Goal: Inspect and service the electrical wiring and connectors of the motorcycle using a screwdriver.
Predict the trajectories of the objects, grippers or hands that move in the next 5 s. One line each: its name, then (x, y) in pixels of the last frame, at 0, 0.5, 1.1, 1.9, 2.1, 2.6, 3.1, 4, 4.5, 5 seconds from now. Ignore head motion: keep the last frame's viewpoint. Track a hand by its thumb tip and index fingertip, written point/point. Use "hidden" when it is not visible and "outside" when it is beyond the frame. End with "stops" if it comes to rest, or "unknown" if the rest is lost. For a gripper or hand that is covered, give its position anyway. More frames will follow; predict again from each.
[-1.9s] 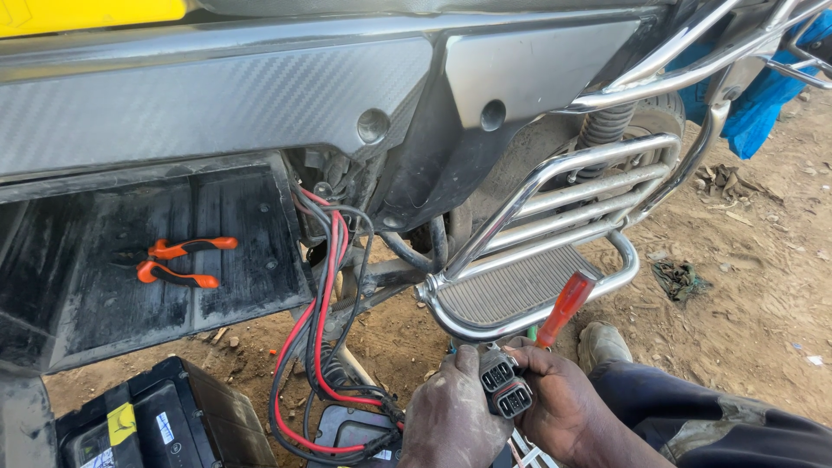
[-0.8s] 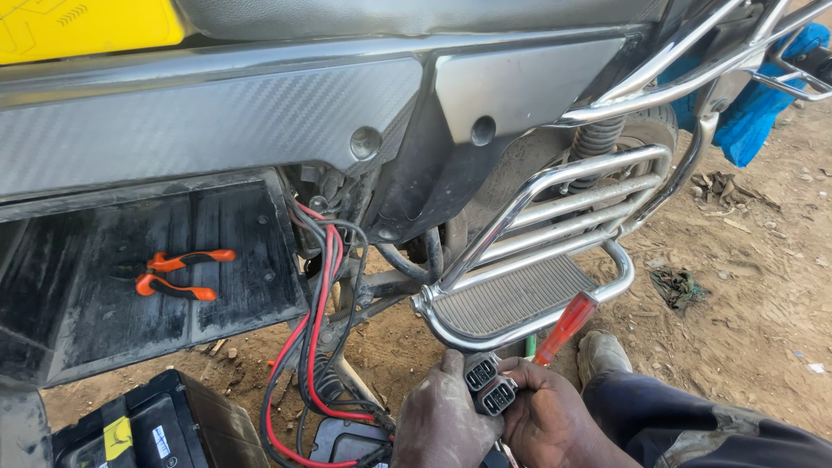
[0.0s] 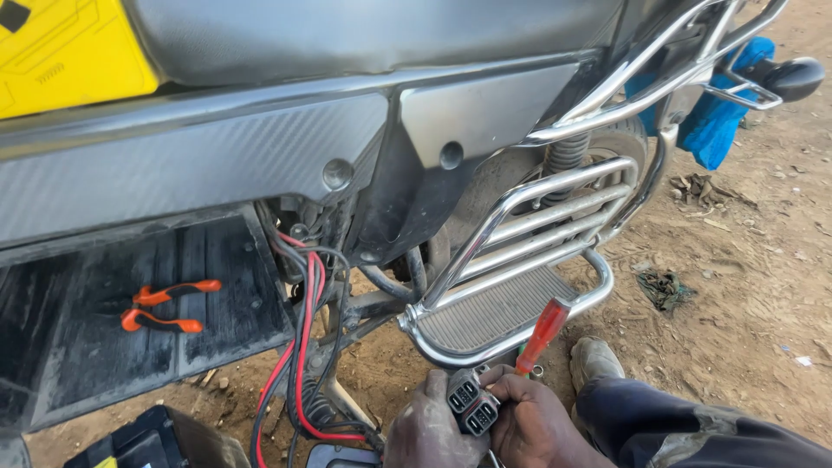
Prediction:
red-handled screwdriver: (541, 338) (534, 335) (535, 337) (536, 336) (536, 337) (538, 337) (537, 335) (515, 329) (510, 328) (479, 321)
twin-socket connector with red and black cables: (472, 404) (468, 401) (472, 402) (472, 401) (469, 401) (470, 401) (469, 398) (469, 403) (469, 402) (446, 378)
right hand: (491, 396)/(486, 380) (486, 390)/(483, 375) (490, 388)/(485, 377) (488, 389)/(485, 376) (488, 387)/(485, 376) (489, 394)/(484, 378) (489, 391)/(483, 378) (478, 368)/(476, 369) (475, 370)/(475, 374) (466, 356)/(452, 360)

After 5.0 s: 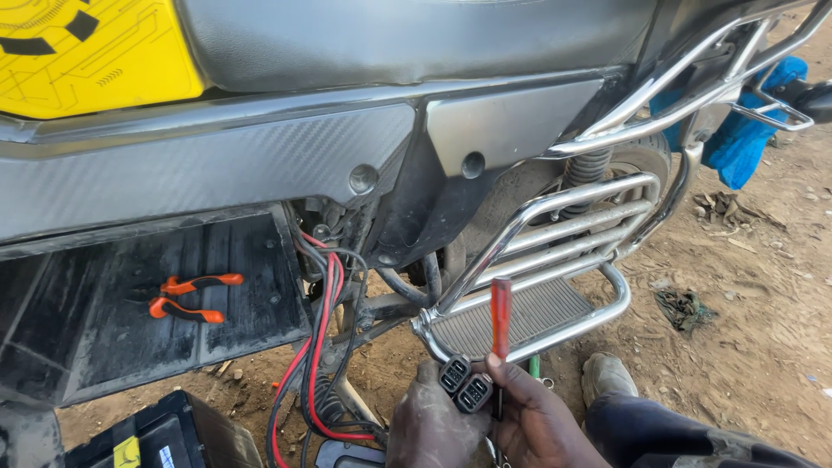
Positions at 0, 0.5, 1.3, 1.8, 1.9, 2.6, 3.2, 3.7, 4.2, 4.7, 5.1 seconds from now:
red-handled screwdriver: (501, 328) (475, 325) (518, 330) (516, 330) (515, 329) (516, 332) (512, 332) (511, 331) (469, 328) (465, 332) (520, 326)
twin-socket connector with red and black cables: (464, 383) (464, 387) (481, 403) (480, 409) (479, 407) (486, 407) (486, 405) (484, 405) (461, 388) (462, 394) (455, 377)
left hand: (490, 394)/(443, 382) (487, 404)/(449, 380) (493, 414)/(462, 379) (488, 407)/(455, 391) (492, 407)/(454, 392) (492, 417)/(455, 395) (489, 422)/(456, 395) (496, 415)/(456, 392) (477, 397)/(440, 384) (481, 409)/(454, 374) (482, 387)/(450, 370)
right hand: (486, 362)/(471, 365) (478, 389)/(466, 366) (490, 372)/(482, 373) (486, 376)/(492, 375) (487, 376)/(490, 374) (491, 381)/(487, 374) (489, 376)/(483, 371) (492, 374)/(484, 372) (457, 379)/(455, 367) (449, 394)/(442, 363) (492, 371)/(479, 356)

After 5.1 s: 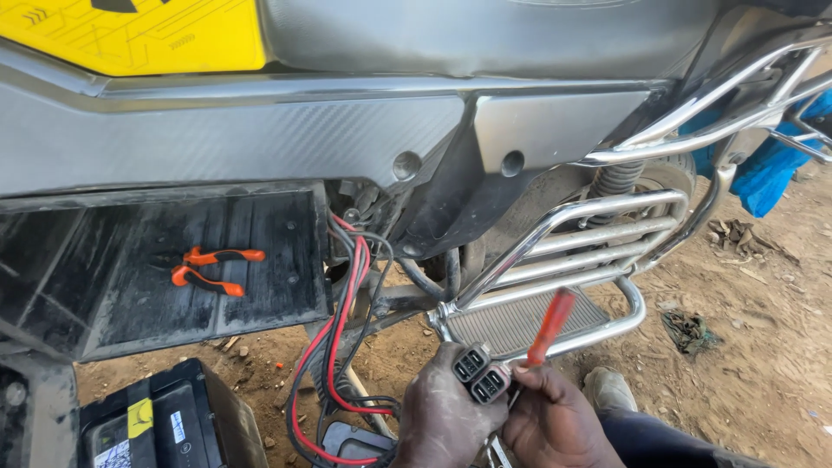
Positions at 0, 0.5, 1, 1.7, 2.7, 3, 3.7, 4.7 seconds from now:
red-handled screwdriver: (547, 331) (544, 333) (540, 336) (541, 337) (527, 334) (527, 331) (542, 334) (544, 336)
twin-socket connector with red and black cables: (480, 374) (482, 385) (483, 387) (486, 390) (491, 400) (491, 400) (499, 388) (487, 380)
left hand: (508, 387)/(474, 368) (504, 392)/(472, 369) (503, 392)/(471, 366) (500, 396)/(465, 373) (507, 406)/(470, 381) (508, 401)/(473, 381) (509, 399)/(475, 374) (511, 390)/(474, 376)
right hand: (516, 374)/(503, 357) (508, 378)/(511, 368) (506, 381)/(504, 369) (506, 379)/(495, 365) (497, 372)/(486, 373) (497, 371)/(483, 370) (507, 362)/(494, 361) (511, 370)/(502, 366)

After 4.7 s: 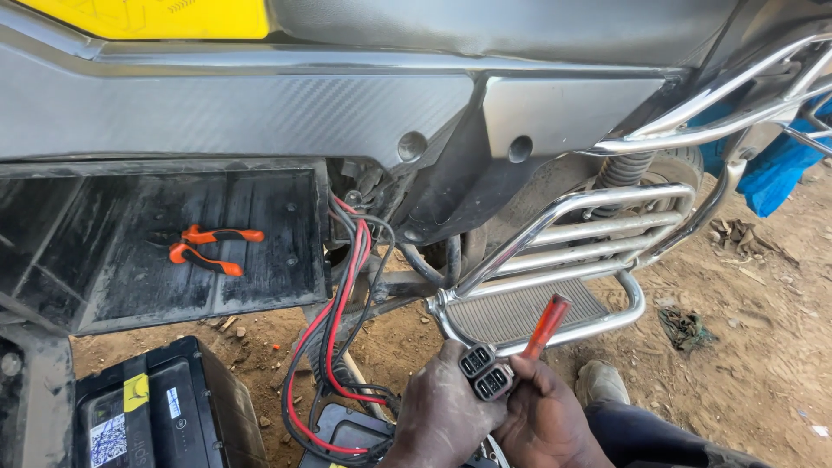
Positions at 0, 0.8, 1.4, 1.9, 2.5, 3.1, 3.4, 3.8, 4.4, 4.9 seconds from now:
red-handled screwdriver: (543, 330) (553, 331) (539, 330) (542, 329) (546, 329) (544, 335) (544, 334) (545, 332) (526, 322) (525, 321)
twin-socket connector with red and black cables: (485, 372) (486, 367) (498, 386) (498, 391) (486, 373) (488, 382) (489, 382) (487, 381) (476, 366) (479, 369)
left hand: (509, 384)/(472, 367) (512, 383)/(466, 361) (521, 403)/(484, 366) (515, 408)/(484, 370) (509, 385)/(467, 366) (495, 395)/(462, 367) (503, 389)/(463, 365) (502, 388)/(462, 366) (498, 373)/(449, 359) (498, 374)/(452, 360)
right hand: (508, 363)/(500, 359) (512, 358)/(502, 353) (511, 358)/(493, 352) (505, 363)/(491, 365) (512, 365)/(504, 362) (504, 375)/(504, 368) (504, 376)/(505, 367) (505, 372)/(504, 365) (494, 375)/(482, 354) (495, 376)/(482, 356)

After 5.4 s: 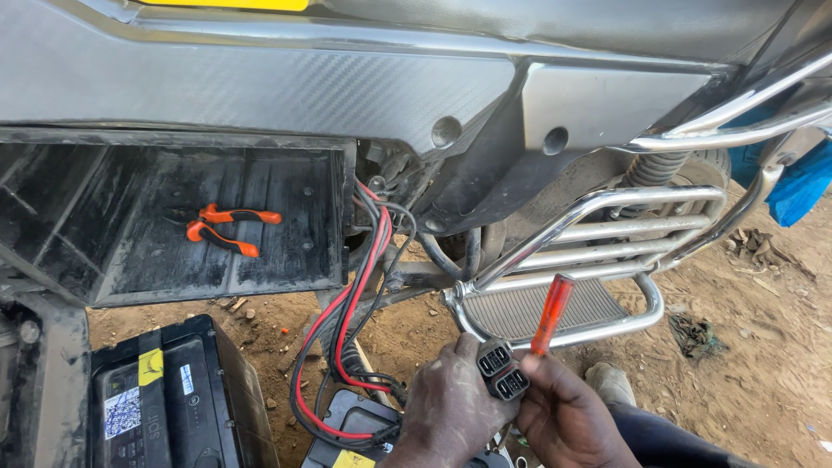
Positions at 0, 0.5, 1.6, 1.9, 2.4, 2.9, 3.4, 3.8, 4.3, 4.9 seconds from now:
red-handled screwdriver: (550, 317) (563, 326) (550, 326) (551, 325) (664, 341) outside (563, 365) (571, 360) (572, 345) (570, 347)
twin-socket connector with red and black cables: (502, 371) (518, 390) (514, 389) (515, 387) (506, 386) (504, 388) (506, 384) (506, 386) (518, 402) (520, 409)
left hand: (519, 377)/(475, 360) (537, 407)/(495, 361) (523, 406)/(482, 369) (517, 400)/(484, 371) (525, 411)/(480, 370) (527, 411)/(479, 365) (526, 402)/(480, 375) (522, 401)/(481, 375) (532, 414)/(501, 378) (532, 419)/(497, 387)
right hand: (531, 358)/(513, 357) (527, 357)/(519, 356) (521, 356)/(516, 360) (521, 359)/(513, 360) (622, 337)/(635, 347) (683, 342)/(693, 371) (527, 388)/(537, 388) (529, 382)/(530, 377) (535, 376)/(560, 378) (530, 377)/(525, 377)

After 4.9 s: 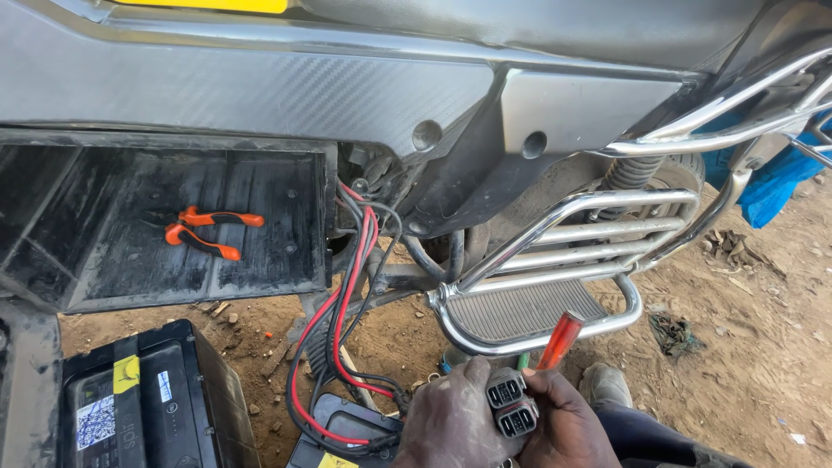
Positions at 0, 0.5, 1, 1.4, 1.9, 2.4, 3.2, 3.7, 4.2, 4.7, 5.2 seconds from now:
red-handled screwdriver: (559, 343) (558, 344) (549, 346) (547, 346) (546, 343) (547, 344) hidden hidden (551, 417) (533, 408) (529, 403)
twin-socket connector with red and black cables: (511, 404) (508, 407) (505, 405) (502, 405) (501, 404) (502, 405) hidden hidden outside outside outside

